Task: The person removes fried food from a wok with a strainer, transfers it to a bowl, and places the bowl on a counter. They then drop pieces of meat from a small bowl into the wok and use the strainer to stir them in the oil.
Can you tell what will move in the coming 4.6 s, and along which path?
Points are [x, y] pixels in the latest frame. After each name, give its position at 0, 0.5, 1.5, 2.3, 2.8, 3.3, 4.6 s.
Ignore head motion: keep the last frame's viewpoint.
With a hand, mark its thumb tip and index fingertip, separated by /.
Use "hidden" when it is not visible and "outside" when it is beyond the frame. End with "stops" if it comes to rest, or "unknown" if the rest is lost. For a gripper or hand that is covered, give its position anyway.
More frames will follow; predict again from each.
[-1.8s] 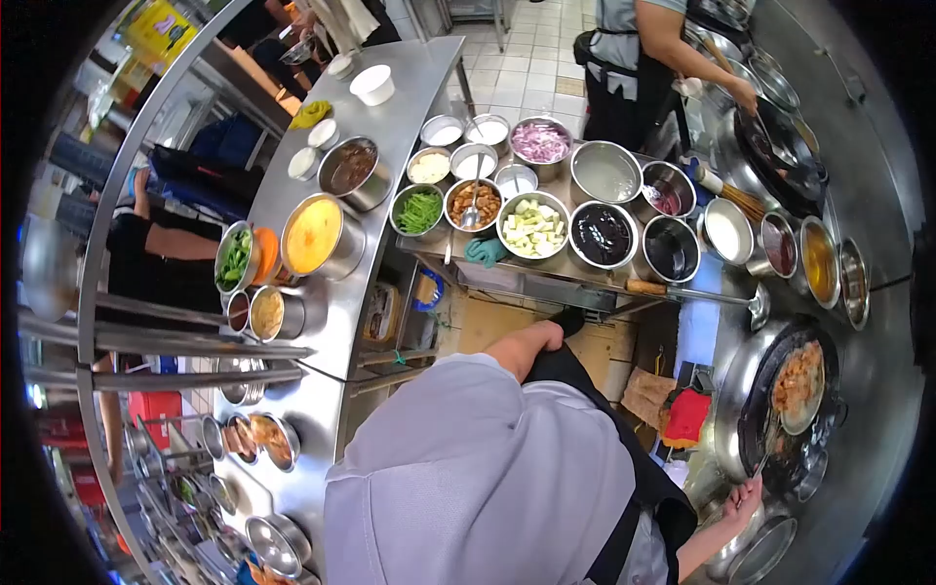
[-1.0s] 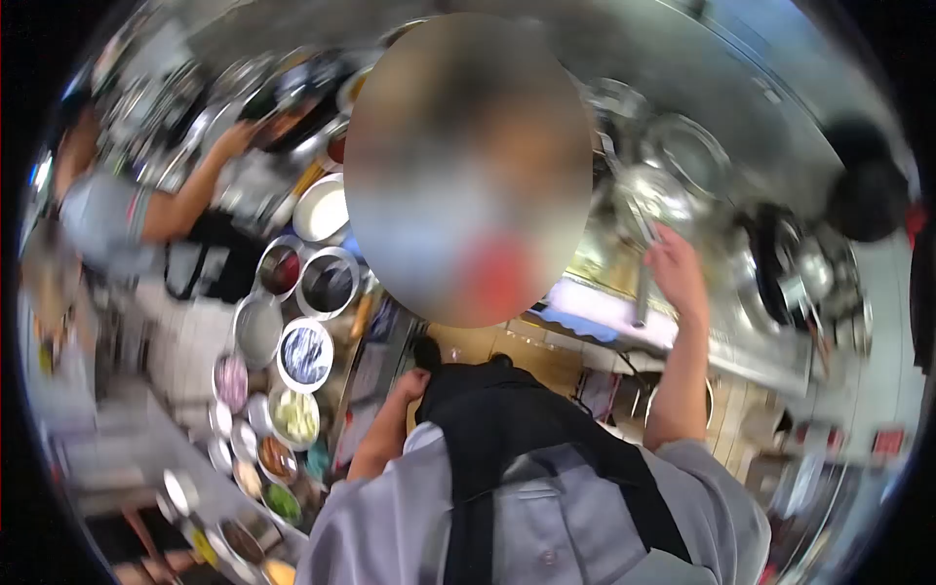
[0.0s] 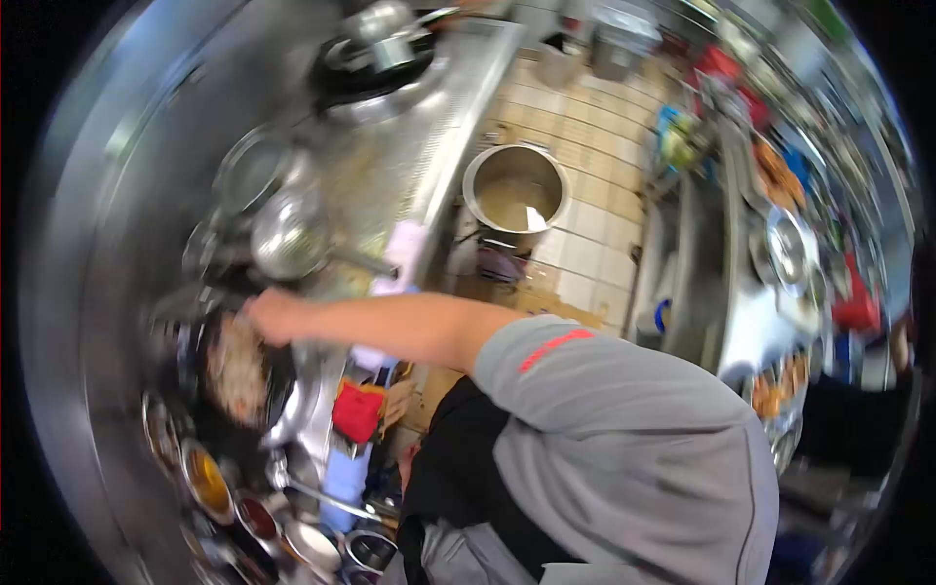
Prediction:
wire mesh strainer with long handle: [187, 307] [205, 382] [193, 400] [231, 391] [230, 415] [199, 364] [178, 322]
batch of small fried meat pieces: [237, 369] [216, 414] [236, 426] [235, 419] [234, 418] [202, 355] [296, 244]
left hand: [402, 437]/[407, 441] [454, 476]/[453, 474] [457, 468]/[458, 465] [471, 483]/[472, 481] [462, 480]/[460, 478] stops
right hand: [262, 331]/[260, 322] [267, 353]/[269, 357] [277, 306]/[267, 305] [263, 303]/[264, 306] [284, 332]/[283, 340] [301, 291]/[294, 304] [266, 284]/[257, 285]

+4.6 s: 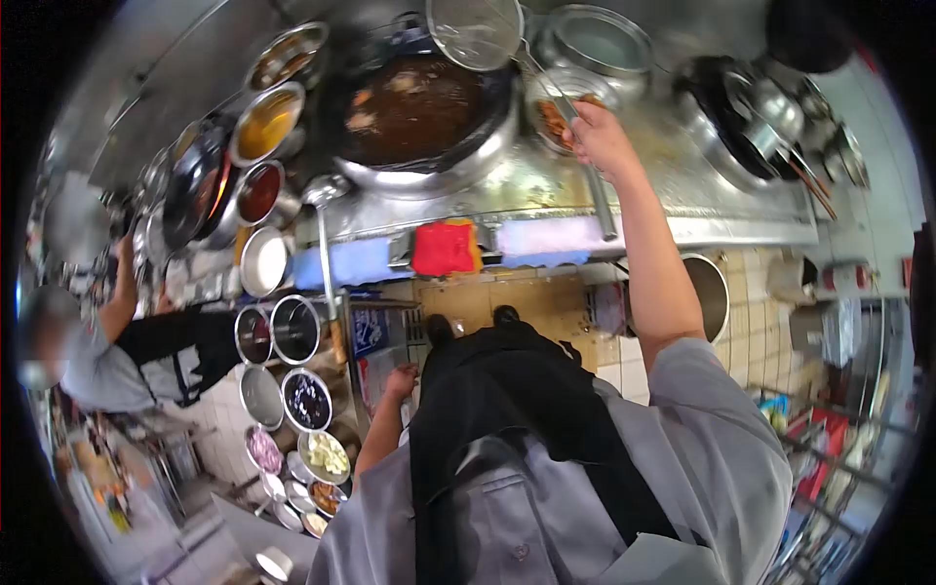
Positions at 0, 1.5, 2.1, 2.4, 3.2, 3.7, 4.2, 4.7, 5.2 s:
wire mesh strainer with long handle: [477, 29] [691, 89] [674, 41] [608, 20] [778, 503] outside [773, 554] [799, 384] [722, 441]
perforated steel skimmer ladle: [567, 108] [567, 108] [578, 117] [584, 110] [748, 402] [740, 574] [761, 444] [593, 127] [572, 103]
batch of small fried meat pieces: [562, 117] [562, 117] [580, 125] [588, 105] [745, 431] [730, 564] [708, 568] stops
left hand: [417, 374]/[415, 370] [597, 247]/[602, 255] [591, 182]/[587, 184] [574, 191]/[569, 194] [680, 447]/[675, 464] [698, 578]/[701, 574] [718, 483]/[714, 495] [596, 234]/[592, 236] [653, 306]/[667, 338]
right hand: [572, 122]/[560, 110] [693, 208]/[696, 198] [685, 129]/[691, 118] [625, 148]/[634, 136] [641, 523]/[667, 525] outside [679, 556]/[688, 548] [711, 468]/[712, 459] [642, 472]/[643, 475]

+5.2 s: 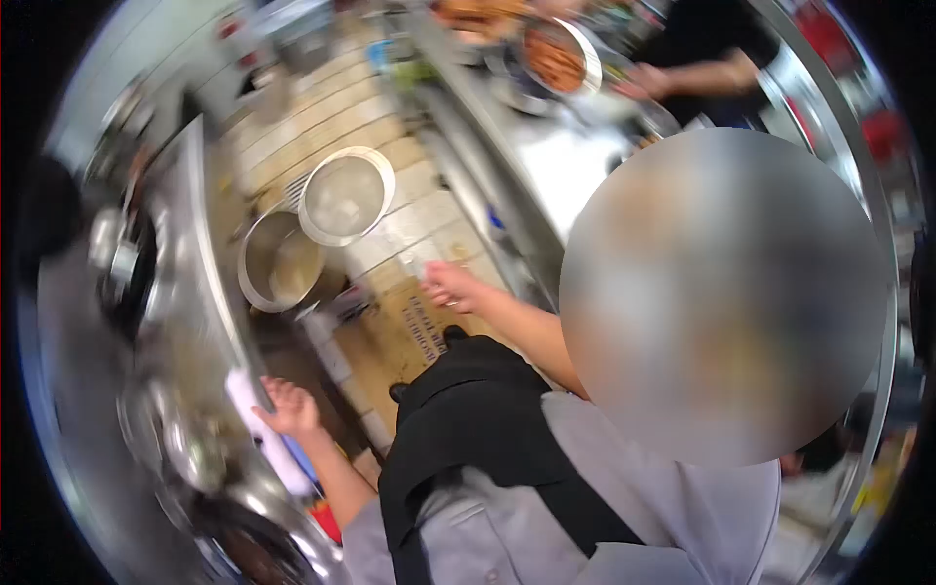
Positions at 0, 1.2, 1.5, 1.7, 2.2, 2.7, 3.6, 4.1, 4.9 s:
wire mesh strainer with long handle: [348, 197] [295, 241] [138, 381] [155, 425] [141, 423] [169, 550] outside outside outside
golden half chicken: hidden [229, 348] [139, 417] [175, 411] [152, 434] [191, 555] [263, 567] stops
small steel bowl: hidden [232, 377] [151, 446] [202, 460] [204, 476] [325, 531] [509, 459] [501, 461] [578, 391]
left hand: [252, 405]/[265, 378] [241, 406]/[239, 402] [162, 470]/[167, 473] [198, 473]/[202, 473] [208, 496]/[210, 495] [350, 546]/[342, 545] [529, 451]/[529, 451] [522, 452]/[523, 451] [574, 374]/[585, 382]
right hand: [426, 277]/[428, 274] [427, 282]/[416, 272] [248, 373]/[241, 372] [242, 418]/[237, 419] [197, 384]/[194, 387] [168, 478]/[170, 480] [232, 539]/[227, 539] [227, 539]/[225, 543] [235, 552]/[226, 544]

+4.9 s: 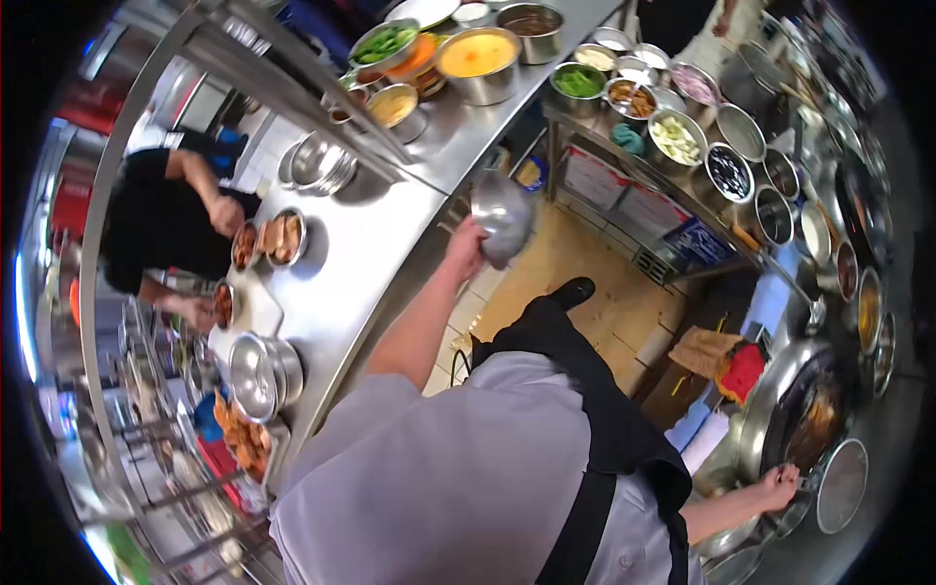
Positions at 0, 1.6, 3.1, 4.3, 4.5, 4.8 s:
wire mesh strainer with long handle: [841, 486] hidden outside [706, 584] [748, 558] [755, 569]
small steel bowl: [500, 218] [350, 226] hidden hidden hidden hidden
small steel bowl: [285, 238] [283, 246] [753, 379] [751, 379] [751, 380] [766, 448]
pile of pork belly chunks: [281, 237] [283, 237] [758, 383] [757, 383] [757, 384] [771, 454]
left hand: [487, 230]/[490, 213] [261, 273]/[266, 269] [744, 350]/[731, 351] [756, 368]/[742, 366] [751, 373]/[750, 372] [772, 438]/[771, 435]
right hand: [796, 470]/[790, 483] [852, 450]/[854, 439] [621, 559]/[627, 564] [619, 546]/[626, 549] [637, 545]/[645, 546] [628, 565]/[640, 564]

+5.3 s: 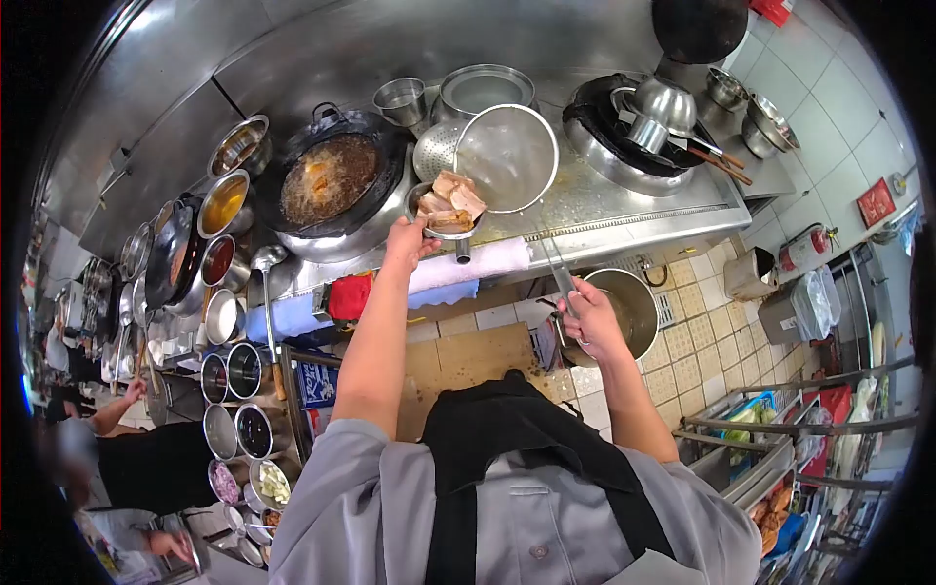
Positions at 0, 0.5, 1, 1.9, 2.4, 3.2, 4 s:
wire mesh strainer with long handle: [506, 159] [512, 125] [507, 135] [511, 161] [399, 111] [342, 115] [319, 147]
small steel bowl: [446, 209] [428, 192] [411, 164] [390, 233] [342, 325] [297, 406] [300, 392]
pile of pork belly chunks: [450, 202] [428, 186] [415, 159] [392, 230] [344, 325] [297, 406] [300, 392]
pork belly chunk: hidden hidden [419, 132] [481, 164] [369, 126] [320, 175] hidden
left hand: [424, 219]/[422, 219] [406, 213]/[405, 213] [395, 187]/[396, 185] [379, 257]/[377, 256] [331, 356]/[332, 350] [297, 436]/[297, 432] [297, 422]/[297, 420]
right hand: [573, 294]/[563, 282] [593, 288]/[585, 271] [579, 281]/[569, 269] [578, 275]/[576, 267] [474, 198]/[472, 191] [383, 187]/[389, 164] [373, 215]/[371, 200]

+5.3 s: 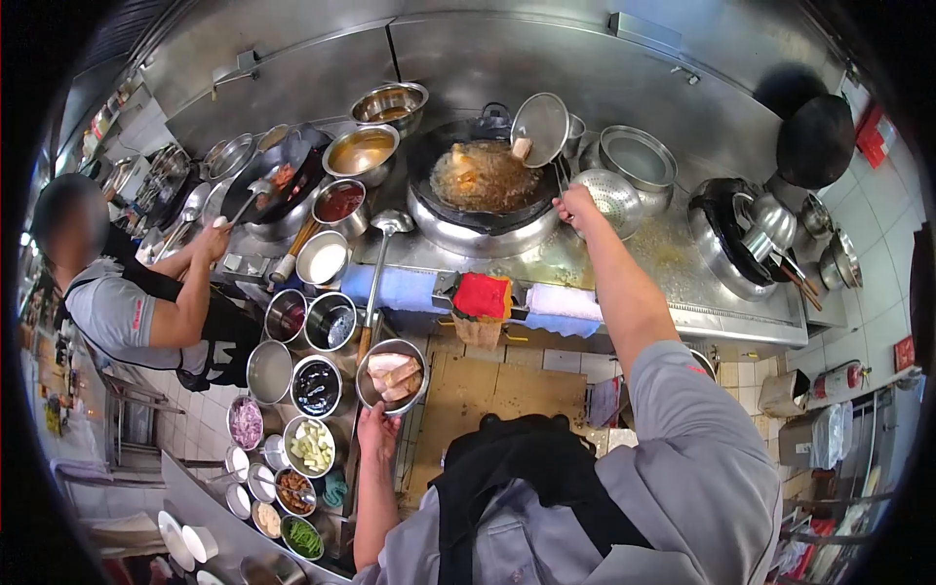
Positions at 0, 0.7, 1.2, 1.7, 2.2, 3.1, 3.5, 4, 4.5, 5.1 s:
wire mesh strainer with long handle: [540, 130] [584, 131] [672, 189] [682, 221] [608, 149] [534, 134] [590, 118] [664, 185] [676, 220] [652, 164]
small steel bowl: [392, 376] [456, 306] [585, 169] [583, 196] [538, 286] [408, 355] [450, 317] [575, 176] [619, 188] [553, 290]
pile of pork belly chunks: [393, 376] [459, 304] [589, 166] [588, 198] [546, 286] [416, 353] [457, 316] [587, 183] [666, 212] [647, 160]
pork belly chunk: hidden hidden [608, 173] [664, 225] [591, 161] [526, 162] hidden hidden hidden hidden
left hand: [380, 403]/[380, 400] [439, 331]/[440, 327] [585, 189]/[583, 194] [586, 207]/[583, 207] [520, 310]/[519, 303] [402, 383]/[406, 380] [435, 345]/[437, 340] [584, 211]/[573, 213] [619, 210]/[607, 210] [548, 318]/[546, 319]
right hand: [565, 198]/[569, 182] [619, 225]/[615, 218] [689, 322]/[686, 310] [695, 322]/[694, 313] [636, 237]/[635, 230] [568, 208]/[571, 194] [613, 211]/[612, 208] [688, 317]/[687, 304] [682, 315]/[682, 309] [681, 264]/[682, 259]

